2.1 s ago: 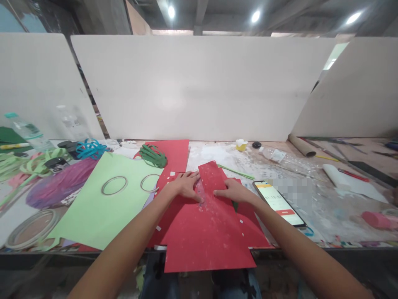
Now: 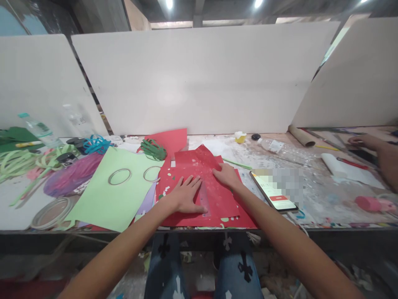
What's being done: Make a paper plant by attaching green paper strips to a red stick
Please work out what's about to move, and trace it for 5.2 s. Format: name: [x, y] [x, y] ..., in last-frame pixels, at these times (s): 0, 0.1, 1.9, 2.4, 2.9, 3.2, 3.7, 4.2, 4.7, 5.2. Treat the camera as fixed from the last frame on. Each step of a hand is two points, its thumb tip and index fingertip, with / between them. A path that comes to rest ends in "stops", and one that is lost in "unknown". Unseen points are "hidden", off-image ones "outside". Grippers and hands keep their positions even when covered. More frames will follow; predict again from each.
red paper strip (rolled into a stick): [215, 181] [215, 181] [221, 151] [202, 165] [190, 175] [190, 178] [187, 179] stops
large notched red paper sheet: [188, 189] [188, 190] [199, 187] [190, 192] stops
clear plastic ruler: [203, 199] [203, 200] hidden hidden [217, 165] [217, 161] [221, 162] [209, 180] [203, 180] [201, 181]
left hand: [207, 213]/[204, 180] [207, 215]/[204, 181] [225, 185]/[223, 167] [196, 147]/[200, 148] [162, 151]/[151, 142] [204, 193]/[204, 180] [200, 183]/[202, 174] [209, 190]/[208, 175] [206, 194]/[205, 171] [204, 194]/[203, 171]
right hand: [214, 170]/[213, 172] [214, 170]/[214, 173] [225, 136]/[224, 141] [202, 168]/[206, 174] [212, 182]/[214, 182] [214, 165]/[219, 166] [219, 158]/[220, 158] [214, 179]/[217, 174] [210, 173]/[216, 174] [212, 174]/[217, 174]

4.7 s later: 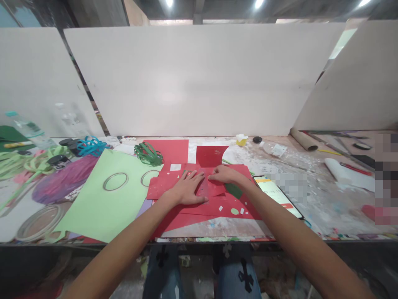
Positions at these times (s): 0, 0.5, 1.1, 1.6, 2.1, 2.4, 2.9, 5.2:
red paper strip (rolled into a stick): [187, 186] [186, 185] [176, 185] [183, 192] [183, 178] [186, 162] [200, 173] hidden
clear plastic ruler: [204, 186] [201, 187] [208, 177] [214, 167] stops
left hand: [208, 201]/[206, 176] [205, 201]/[203, 176] [204, 201]/[204, 177] [173, 191]/[177, 172] [164, 167]/[168, 168] [188, 141]/[189, 135] [190, 154]/[188, 152] unknown
right hand: [210, 178]/[217, 179] [213, 180]/[219, 179] [200, 196]/[198, 202] [209, 187]/[204, 179] [203, 177]/[202, 166] [194, 162]/[195, 166] [204, 169]/[210, 173] [190, 197]/[184, 184]

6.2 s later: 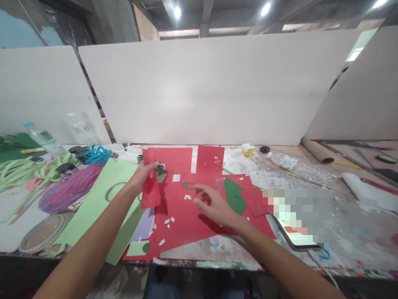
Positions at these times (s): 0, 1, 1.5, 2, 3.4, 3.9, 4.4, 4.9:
red paper strip (rolled into a stick): [150, 179] [207, 190] [204, 205] [199, 222] [203, 206] [202, 204] [201, 203] [199, 216]
left hand: [162, 164]/[160, 161] [187, 184]/[187, 187] [182, 176]/[191, 187] [200, 213]/[196, 213] [198, 197]/[201, 198] [191, 193]/[196, 197] [187, 191]/[188, 195] [181, 205]/[185, 208]
right hand: [197, 198]/[193, 188] [232, 185]/[225, 181] [231, 191]/[227, 196] [230, 212]/[223, 219] [210, 197]/[207, 200] [211, 197]/[212, 200] [213, 196]/[214, 200] [215, 204]/[219, 208]

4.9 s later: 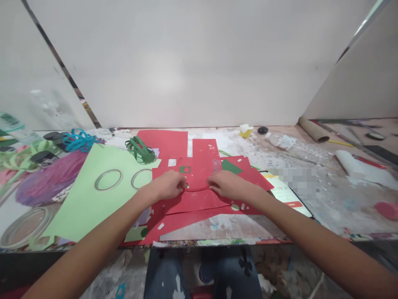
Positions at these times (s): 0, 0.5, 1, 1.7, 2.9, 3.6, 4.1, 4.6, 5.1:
left hand: [178, 189]/[182, 193] [174, 187]/[173, 193] [168, 192]/[172, 193] [172, 188]/[174, 190] [170, 189]/[172, 192] [168, 190]/[171, 196] [168, 194]/[169, 201] [170, 192]/[175, 192] [167, 192]/[172, 194]
right hand: [213, 186]/[217, 190] [218, 188]/[220, 193] [221, 193]/[217, 193] [222, 190]/[222, 193] [222, 191]/[224, 196] [225, 195]/[222, 198] [223, 197]/[222, 200] [222, 193]/[221, 197] [220, 199]/[221, 205]

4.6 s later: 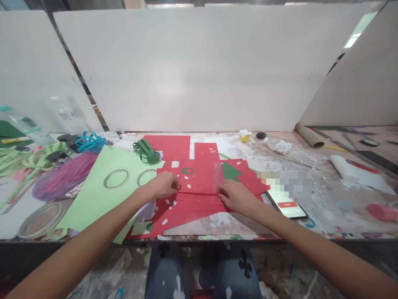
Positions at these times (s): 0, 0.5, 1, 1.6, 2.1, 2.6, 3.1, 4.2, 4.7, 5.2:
red paper strip (rolled into a stick): [198, 198] [198, 198] [199, 197] [198, 199] [198, 199] [203, 188] [203, 183] [164, 156] [134, 164] [108, 166]
left hand: [173, 191]/[177, 192] [171, 191]/[175, 194] [169, 196]/[175, 199] [174, 195]/[174, 201] [175, 195]/[179, 199] [202, 191]/[198, 198] [198, 187]/[197, 191] [160, 141]/[165, 156] [127, 149]/[134, 158] [113, 154]/[111, 166]
right hand: [222, 193]/[221, 197] [220, 199]/[221, 204] [221, 198]/[219, 201] [221, 204]/[219, 206] [216, 201]/[218, 204] [219, 185]/[213, 188] [216, 178]/[214, 179] [199, 169]/[195, 170] [174, 174]/[175, 173] [146, 158]/[145, 152]

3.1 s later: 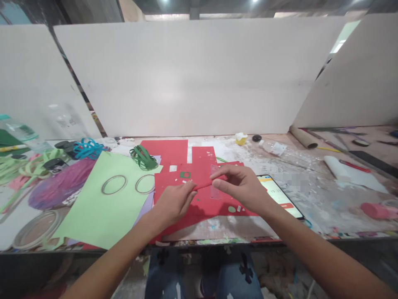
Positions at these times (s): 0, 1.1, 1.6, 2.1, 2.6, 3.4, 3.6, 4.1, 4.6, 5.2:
red paper strip (rolled into a stick): [200, 187] [162, 161] [132, 170] [106, 172] [148, 165] [155, 135] [142, 111] [138, 104] [130, 99] [124, 97]
dark green looped paper strip bundle: [144, 158] [144, 158] [144, 158] [138, 156] [211, 185] [196, 182] [189, 181] [189, 149] [180, 148] [177, 145]
left hand: [195, 191]/[195, 195] [158, 147]/[162, 161] [125, 156]/[132, 164] [111, 160]/[109, 172] [156, 156]/[148, 166] [161, 125]/[161, 137] [141, 86]/[149, 110] [138, 85]/[144, 106] [131, 76]/[144, 107] [140, 80]/[147, 107]
right hand: [211, 182]/[210, 183] [195, 173]/[192, 175] [171, 179]/[173, 178] [144, 163]/[143, 158] [227, 184]/[217, 177] unknown

